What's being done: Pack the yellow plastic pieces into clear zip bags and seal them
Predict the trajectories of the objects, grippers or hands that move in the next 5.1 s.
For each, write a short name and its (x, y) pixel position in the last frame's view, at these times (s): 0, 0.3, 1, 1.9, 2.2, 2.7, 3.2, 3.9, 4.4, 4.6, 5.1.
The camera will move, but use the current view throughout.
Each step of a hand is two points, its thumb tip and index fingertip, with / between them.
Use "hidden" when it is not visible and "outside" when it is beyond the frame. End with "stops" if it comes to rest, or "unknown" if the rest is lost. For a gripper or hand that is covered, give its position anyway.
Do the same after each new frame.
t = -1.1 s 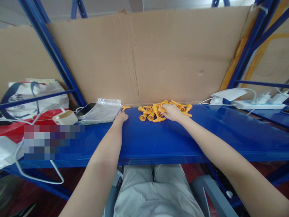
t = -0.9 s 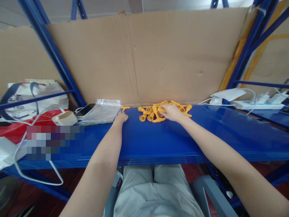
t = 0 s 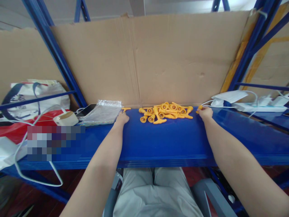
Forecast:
yellow plastic corkscrew cap: (199, 109) (197, 105) (191, 104) stops
yellow T-handle corkscrew: (188, 116) (188, 116) (188, 116) (188, 116) (188, 116) (178, 92) (164, 99) (155, 107) (150, 110) (147, 111) (146, 113)
yellow plastic corkscrew cap: (190, 109) (190, 109) (190, 109) (190, 112) (193, 110) (172, 99) (156, 101) (157, 105) stops
left hand: (126, 116)/(126, 112) (128, 115)/(130, 109) (129, 113)/(131, 109) (133, 110)/(136, 106) (139, 108)/(144, 104) (157, 109)/(158, 103) (150, 105)/(152, 105) (155, 109)/(154, 112) (157, 104)/(157, 110) (156, 104)/(158, 109) (156, 107)/(158, 110)
right hand: (197, 110)/(198, 109) (194, 109)/(194, 108) (191, 107)/(191, 104) (186, 109)/(188, 110) (192, 106)/(193, 107) (173, 88)/(176, 92) (159, 100)/(159, 97) (158, 106)/(155, 107) stops

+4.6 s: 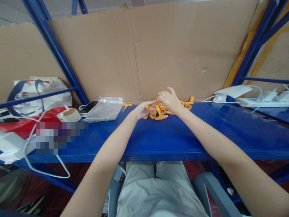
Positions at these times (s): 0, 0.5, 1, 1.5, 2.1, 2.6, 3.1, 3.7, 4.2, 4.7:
yellow T-handle corkscrew: (148, 107) (147, 109) (146, 111) (129, 102) (130, 104) (129, 104) stops
yellow plastic corkscrew cap: (158, 100) (159, 101) (161, 99) (197, 93) (199, 104) (199, 103) (199, 102) (196, 99) stops
left hand: (157, 100)/(159, 105) (157, 102)/(159, 106) (155, 105)/(156, 107) (132, 102)/(133, 100) (131, 110)/(132, 105) (129, 111)/(129, 105) (128, 111)/(130, 107) (127, 106)/(131, 104) (139, 100)/(144, 97) (146, 106)/(151, 104)
right hand: (160, 99)/(156, 101) (160, 100)/(156, 102) (164, 98)/(159, 100) (193, 94)/(195, 92) (197, 104)/(198, 103) (195, 107)/(198, 106) (196, 106)/(199, 106) (195, 103)/(197, 102) (193, 100)/(193, 103) (183, 107)/(186, 108)

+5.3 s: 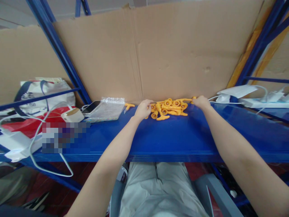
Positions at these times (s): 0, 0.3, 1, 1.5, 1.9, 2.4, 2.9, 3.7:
yellow T-handle corkscrew: (182, 101) (168, 88) (158, 102) (157, 106) (150, 106) (151, 108) (151, 109) (146, 106)
yellow plastic corkscrew cap: (194, 100) (181, 92) (162, 102) (163, 103) (162, 103) (164, 101) (162, 104) (191, 90)
left hand: (149, 105)/(154, 102) (154, 103)/(158, 93) (156, 104)/(159, 104) (159, 106)/(159, 107) (161, 105)/(160, 108) (162, 101)/(162, 105) (160, 104)/(159, 107) (151, 99)/(150, 100)
right hand: (192, 100)/(194, 100) (178, 94)/(177, 91) (164, 103)/(159, 101) (163, 105)/(161, 104) (165, 102)/(161, 103) (166, 100)/(161, 100) (165, 104)/(160, 102) (189, 92)/(190, 90)

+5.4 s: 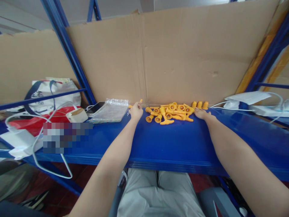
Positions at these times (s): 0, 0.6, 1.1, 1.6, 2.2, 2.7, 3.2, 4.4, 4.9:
yellow T-handle corkscrew: (140, 103) (138, 107) (138, 109) (138, 110) hidden hidden (137, 111) stops
yellow T-handle corkscrew: (188, 119) (188, 119) (188, 119) (188, 119) (188, 119) (188, 119) (190, 119) (165, 115) (164, 112)
yellow plastic corkscrew cap: (191, 111) (191, 111) (191, 111) (191, 111) (191, 111) (191, 111) (195, 108) (172, 115) (170, 111)
left hand: (140, 106)/(142, 104) (137, 114)/(140, 110) (138, 115)/(139, 111) (138, 115)/(138, 112) (144, 109)/(149, 108) (145, 109)/(150, 109) (150, 106)/(155, 106) (163, 116)/(167, 117) (165, 114)/(165, 115)
right hand: (193, 109)/(191, 108) (194, 110)/(191, 109) (193, 110)/(191, 109) (194, 110)/(192, 111) (189, 107)/(187, 109) (191, 110)/(191, 114) (193, 103)/(193, 103) (170, 116)/(170, 118) (169, 114)/(167, 111)

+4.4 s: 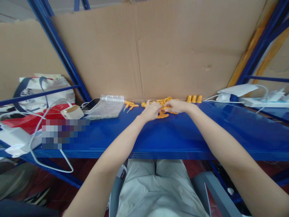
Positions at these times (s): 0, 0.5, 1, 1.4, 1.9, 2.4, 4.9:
yellow T-handle corkscrew: (161, 109) (160, 107) (158, 107) (159, 107) (159, 107) (158, 106) (151, 105)
left hand: (159, 110)/(163, 111) (160, 108)/(161, 109) (159, 109)/(159, 111) (160, 108)/(159, 111) (160, 107)/(158, 111) (160, 107)/(158, 110) (153, 104)/(154, 106)
right hand: (165, 110)/(165, 112) (165, 108)/(162, 105) (163, 108)/(161, 108) (164, 109)/(162, 106) (164, 108)/(162, 106) (163, 107)/(161, 105) (192, 105)/(189, 103)

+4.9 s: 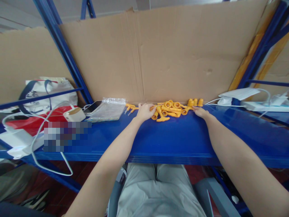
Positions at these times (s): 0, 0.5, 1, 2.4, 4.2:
yellow T-handle corkscrew: (152, 108) (140, 102) (135, 101) hidden (136, 107)
yellow corkscrew with cap: (186, 108) (186, 108) (186, 108) (187, 109) (159, 106)
left hand: (154, 107)/(155, 109) (140, 102)/(142, 101) (137, 108)/(139, 104) (141, 105)/(145, 103) unknown

